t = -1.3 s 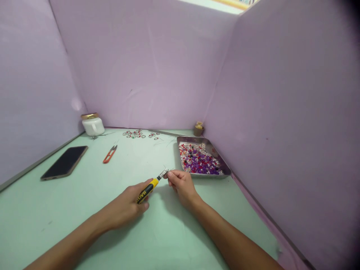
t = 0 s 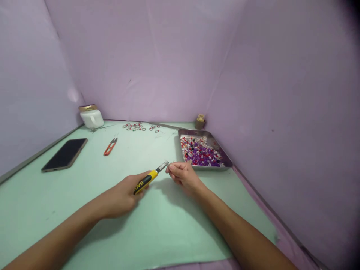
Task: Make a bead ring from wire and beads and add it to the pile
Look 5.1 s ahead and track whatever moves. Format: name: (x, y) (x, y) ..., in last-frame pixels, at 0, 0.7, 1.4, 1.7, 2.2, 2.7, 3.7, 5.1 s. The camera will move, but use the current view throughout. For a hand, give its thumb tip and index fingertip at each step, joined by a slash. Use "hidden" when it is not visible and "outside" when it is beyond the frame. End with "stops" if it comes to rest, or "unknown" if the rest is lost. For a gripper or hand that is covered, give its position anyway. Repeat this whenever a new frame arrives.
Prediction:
left hand: (142, 197)/(154, 186) (141, 194)/(155, 177) (146, 194)/(157, 179) (148, 197)/(156, 191) (151, 198)/(156, 192) (150, 198)/(156, 192) (148, 196)/(155, 190) (143, 196)/(156, 180)

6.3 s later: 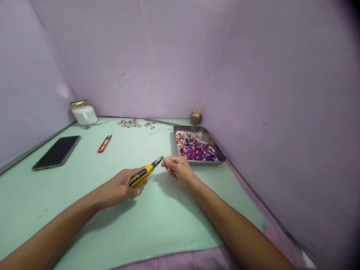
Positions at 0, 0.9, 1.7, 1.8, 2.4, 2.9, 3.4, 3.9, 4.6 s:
yellow and black pliers: (142, 175) (141, 176) (144, 172) (145, 171) (129, 161) (112, 153) (102, 160) stops
beaded wire: (164, 162) (163, 163) (163, 162) (163, 161) (164, 162) (159, 165) (150, 170) (149, 174) (151, 175)
left hand: (141, 192)/(147, 187) (141, 190)/(149, 185) (133, 188)/(150, 167) (132, 188)/(148, 163) (120, 176)/(132, 155) (120, 159)/(115, 153) (135, 163)/(136, 162) (145, 178)/(147, 180) (142, 179)/(148, 182)
right hand: (164, 160)/(163, 166) (164, 161)/(163, 167) (163, 160)/(162, 166) (163, 159)/(162, 166) (163, 160)/(162, 167) (159, 162)/(157, 169) (150, 173)/(145, 174) (149, 175)/(147, 184) (150, 174)/(152, 187)

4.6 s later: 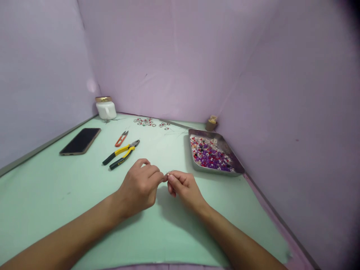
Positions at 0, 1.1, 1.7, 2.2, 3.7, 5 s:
beaded wire: (168, 175) (162, 188) (160, 191) (164, 184) (167, 174) (165, 205)
left hand: (159, 178)/(164, 182) (157, 185)/(155, 190) (156, 186)/(155, 193) (160, 178)/(166, 176) (162, 172)/(161, 176) (160, 201)/(162, 209)
right hand: (168, 175)/(168, 188) (168, 191)/(161, 196) (165, 195)/(163, 205) (163, 186)/(162, 196) (170, 177)/(166, 184) (168, 207)/(171, 218)

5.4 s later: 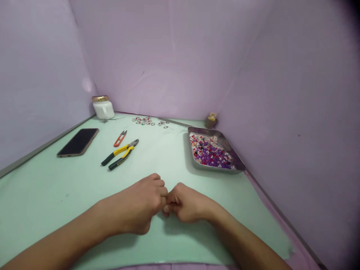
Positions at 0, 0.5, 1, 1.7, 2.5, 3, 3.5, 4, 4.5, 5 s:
beaded wire: (165, 206) (166, 176) (165, 178) (157, 186) (168, 191) (166, 184) (169, 181) (166, 180) (159, 176) (163, 164)
left hand: (149, 210)/(156, 216) (162, 176)/(160, 185) (163, 175)/(161, 181) (163, 173)/(163, 178) (166, 194)/(165, 198) (165, 185)/(166, 191) (168, 187)/(169, 189) (170, 182)/(168, 187) (163, 173)/(162, 174) (151, 162)/(152, 159)
right hand: (172, 211)/(171, 220) (170, 180)/(166, 189) (167, 177)/(164, 189) (167, 174)/(165, 171) (169, 193)/(169, 191) (169, 183)/(168, 177) (168, 175)/(171, 178) (168, 175)/(167, 177) (174, 168)/(172, 175) (173, 167)/(171, 165)

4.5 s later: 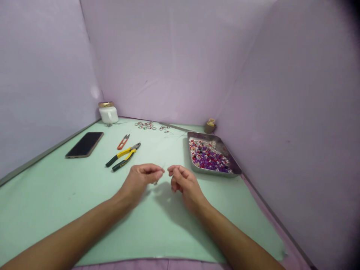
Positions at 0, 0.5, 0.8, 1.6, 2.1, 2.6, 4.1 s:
beaded wire: (160, 175) (163, 166) (166, 167) (170, 170) (171, 177) (168, 174) (170, 174)
left hand: (163, 173)/(162, 174) (152, 163)/(153, 160) (155, 166)/(158, 164) (167, 181)/(165, 181) (170, 186)/(168, 187) (167, 183)/(167, 185) (166, 185)/(166, 186)
right hand: (173, 169)/(171, 175) (172, 169)/(170, 167) (175, 167)/(175, 168) (172, 170)/(170, 170) (170, 173)/(172, 177) (167, 176)/(166, 178) (169, 174)/(168, 177)

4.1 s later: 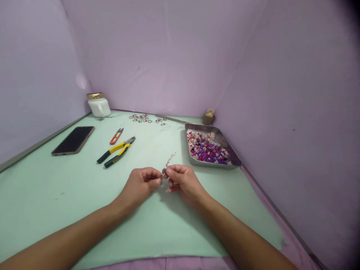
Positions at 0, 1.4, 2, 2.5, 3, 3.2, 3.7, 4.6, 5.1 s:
beaded wire: (166, 169) (161, 171) (162, 173) (163, 172) (162, 174) stops
right hand: (165, 170)/(164, 172) (161, 179)/(161, 180) (164, 180)/(161, 183) (161, 177)/(162, 177) stops

